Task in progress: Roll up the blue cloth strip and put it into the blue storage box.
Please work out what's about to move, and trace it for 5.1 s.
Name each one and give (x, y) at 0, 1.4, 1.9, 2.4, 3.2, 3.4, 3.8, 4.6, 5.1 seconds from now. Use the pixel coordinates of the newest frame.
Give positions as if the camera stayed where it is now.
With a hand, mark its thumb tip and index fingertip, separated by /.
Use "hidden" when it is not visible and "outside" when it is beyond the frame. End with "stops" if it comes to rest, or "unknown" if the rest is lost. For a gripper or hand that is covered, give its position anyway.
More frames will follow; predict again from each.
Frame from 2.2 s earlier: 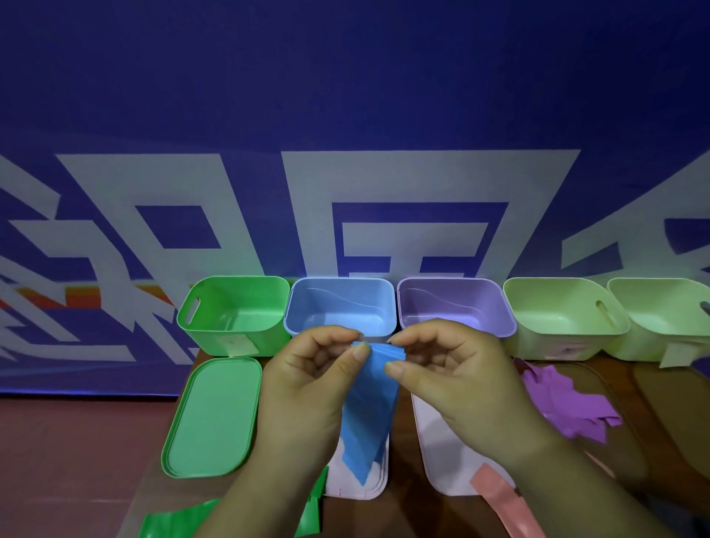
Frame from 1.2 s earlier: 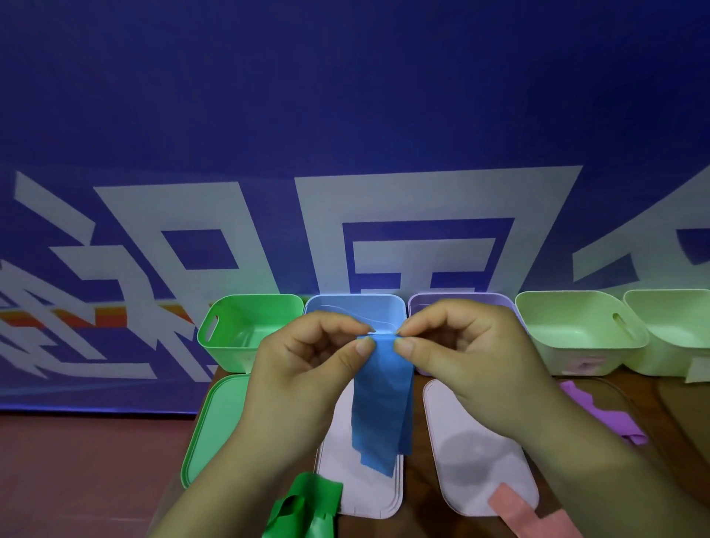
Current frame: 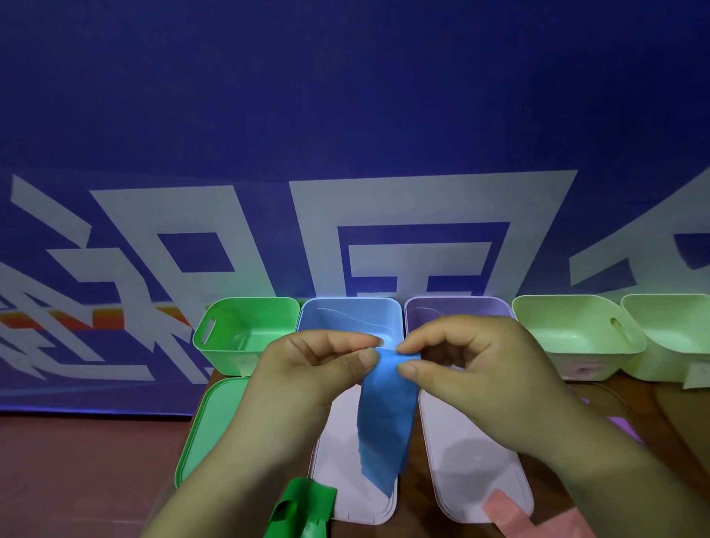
blue cloth strip: (387, 414) (391, 410) (397, 411) (392, 394) (392, 397) (390, 404) (392, 413) (402, 422) (405, 413)
left hand: (379, 357)/(383, 337) (378, 361)/(384, 333) (369, 344)/(381, 340) (374, 345)/(379, 334) (382, 378)/(379, 347) (384, 379)/(383, 338) (389, 383)/(380, 342) (388, 375)/(389, 343) (401, 376)/(398, 338)
right hand: (402, 368)/(398, 352) (408, 347)/(400, 340) (398, 365)/(398, 335) (402, 355)/(402, 336) (401, 351)/(398, 335) (401, 351)/(400, 339) (401, 356)/(402, 341) (407, 382)/(405, 353) (418, 368)/(417, 342)

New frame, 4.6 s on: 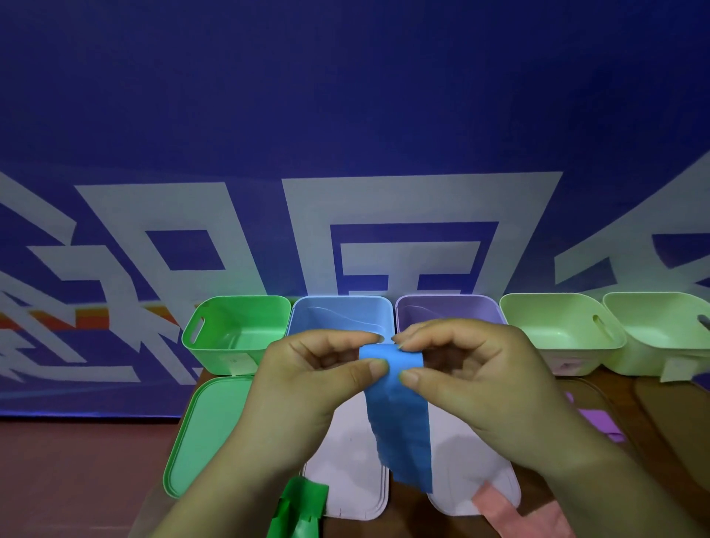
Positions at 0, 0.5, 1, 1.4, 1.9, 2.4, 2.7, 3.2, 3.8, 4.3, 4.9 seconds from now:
blue cloth strip: (398, 413) (401, 403) (394, 398) (359, 405) (294, 426) (321, 459) (385, 469) (457, 493) (340, 467) (338, 441) (338, 441)
left hand: (384, 367)/(385, 336) (397, 368)/(393, 331) (386, 370)/(384, 335) (349, 377)/(350, 345) (293, 411)/(292, 371) (321, 444)/(327, 395) (384, 443)/(381, 395) (452, 459)/(436, 412) (337, 435)/(335, 385) (345, 413)/(338, 366) (330, 396)/(343, 349)
right hand: (402, 374)/(401, 346) (413, 360)/(412, 335) (403, 355)/(400, 339) (370, 378)/(364, 348) (311, 394)/(310, 364) (330, 429)/(342, 399) (405, 420)/(403, 406) (456, 431)/(455, 413) (364, 427)/(360, 397) (364, 388)/(360, 374) (362, 417)/(364, 370)

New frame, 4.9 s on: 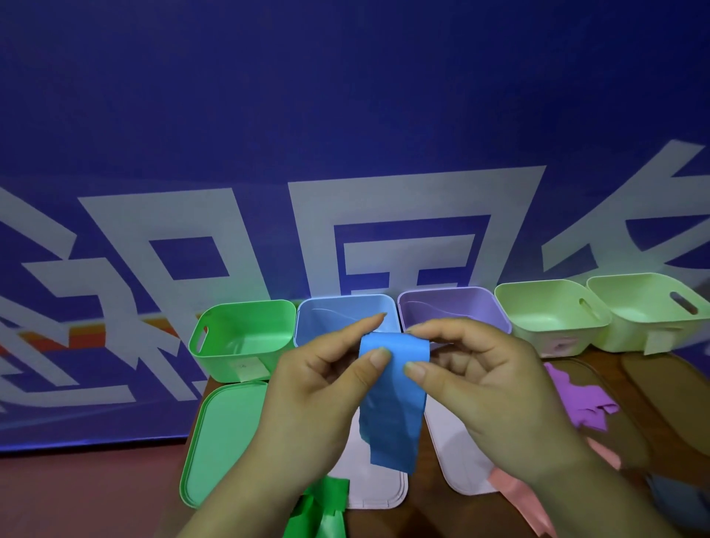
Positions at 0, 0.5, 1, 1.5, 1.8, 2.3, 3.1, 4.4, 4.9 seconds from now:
blue cloth strip: (394, 399) (404, 387) (404, 383) (398, 385) (403, 380) (404, 388) (397, 378) (393, 375) (402, 372)
left hand: (383, 360)/(387, 320) (386, 353)/(386, 303) (387, 357)/(387, 306) (375, 340)/(380, 295) (390, 346)/(391, 298) (389, 357)/(392, 309) (386, 339)/(380, 294) (389, 343)/(383, 303) (399, 367)/(388, 312)
right hand: (414, 375)/(410, 335) (421, 348)/(417, 320) (425, 337)/(409, 328) (415, 344)/(404, 316) (422, 337)/(411, 315) (428, 331)/(408, 325) (405, 348)/(404, 321) (411, 357)/(407, 313) (429, 343)/(418, 315)

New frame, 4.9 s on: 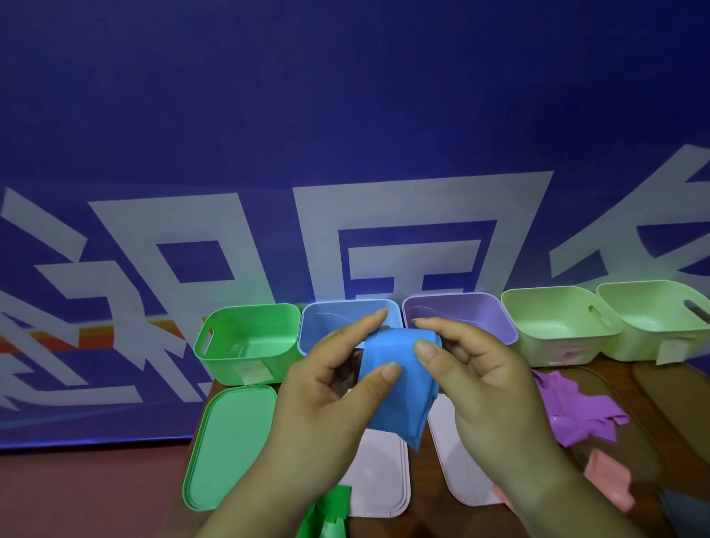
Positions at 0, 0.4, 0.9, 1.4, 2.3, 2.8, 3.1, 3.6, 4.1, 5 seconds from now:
blue cloth strip: (401, 383) (402, 387) (395, 386) (394, 385) (397, 380) (403, 371) (402, 364) (395, 363) (399, 358) (385, 343)
left hand: (398, 377)/(388, 321) (403, 375)/(387, 314) (389, 371)/(388, 321) (386, 360)/(385, 315) (388, 359)/(389, 320) (393, 352)/(388, 302) (390, 357)/(388, 314) (380, 345)/(385, 312) (397, 362)/(389, 312) (382, 358)/(381, 315)
right hand: (429, 354)/(418, 325) (431, 349)/(414, 333) (414, 360)/(412, 326) (407, 369)/(410, 328) (413, 358)/(412, 324) (417, 342)/(415, 313) (421, 335)/(409, 316) (405, 348)/(404, 313) (418, 344)/(408, 318) (405, 342)/(396, 317)

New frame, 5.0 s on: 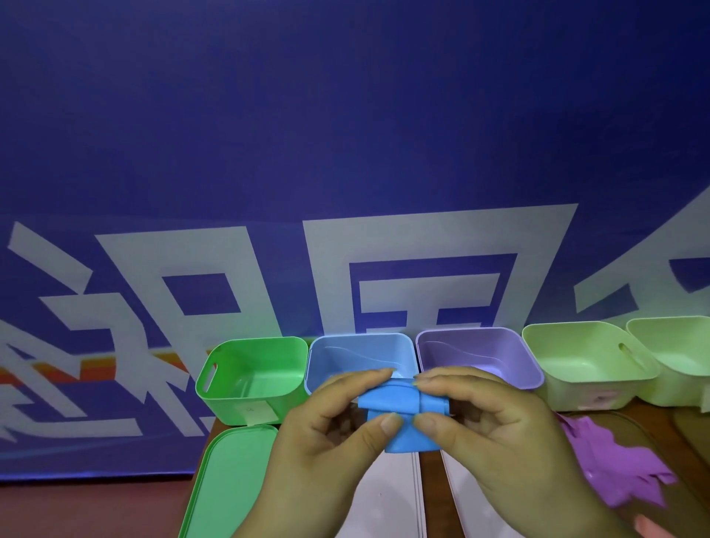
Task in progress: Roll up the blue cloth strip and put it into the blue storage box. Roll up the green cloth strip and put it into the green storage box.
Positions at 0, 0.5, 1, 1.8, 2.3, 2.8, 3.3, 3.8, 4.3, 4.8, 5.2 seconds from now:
blue cloth strip: (405, 413) (375, 387) (355, 363) (358, 379) (341, 379) stops
left hand: (403, 435)/(401, 381) (370, 394)/(370, 362) (356, 358)/(359, 342) (363, 385)/(367, 367) (314, 445)/(310, 417) outside outside outside outside outside outside
right hand: (432, 423)/(419, 383) (396, 400)/(394, 365) (387, 366)/(395, 345) (389, 380)/(397, 364) (367, 463)/(371, 429) outside outside outside outside outside outside

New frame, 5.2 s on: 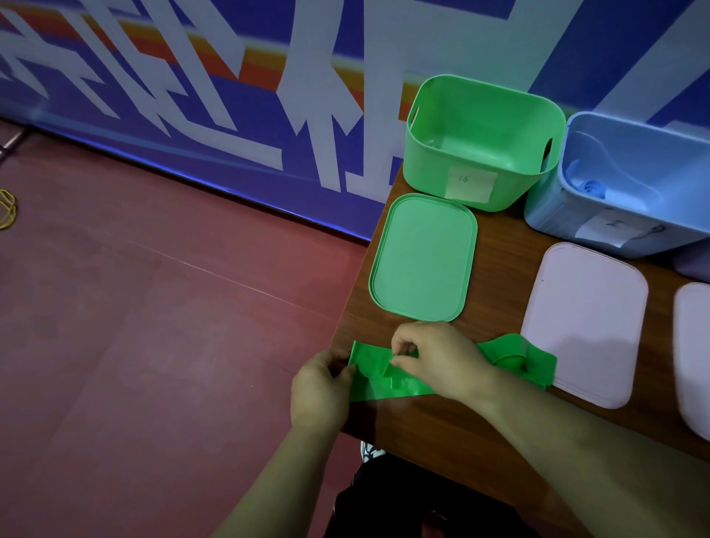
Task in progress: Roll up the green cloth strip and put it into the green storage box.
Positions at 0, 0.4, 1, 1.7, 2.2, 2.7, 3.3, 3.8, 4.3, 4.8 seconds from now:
green cloth strip: (392, 373) (403, 371) (407, 370) (492, 330) (569, 316) (626, 318) (664, 313) (670, 317) (679, 322) (619, 325)
left hand: (350, 366)/(351, 357) (372, 364)/(367, 346) (364, 352)/(364, 356) (557, 296)/(577, 294) outside outside unknown
right hand: (392, 359)/(395, 354) (417, 357)/(412, 354) (431, 365)/(428, 363) (619, 346)/(631, 341) outside outside outside outside unknown

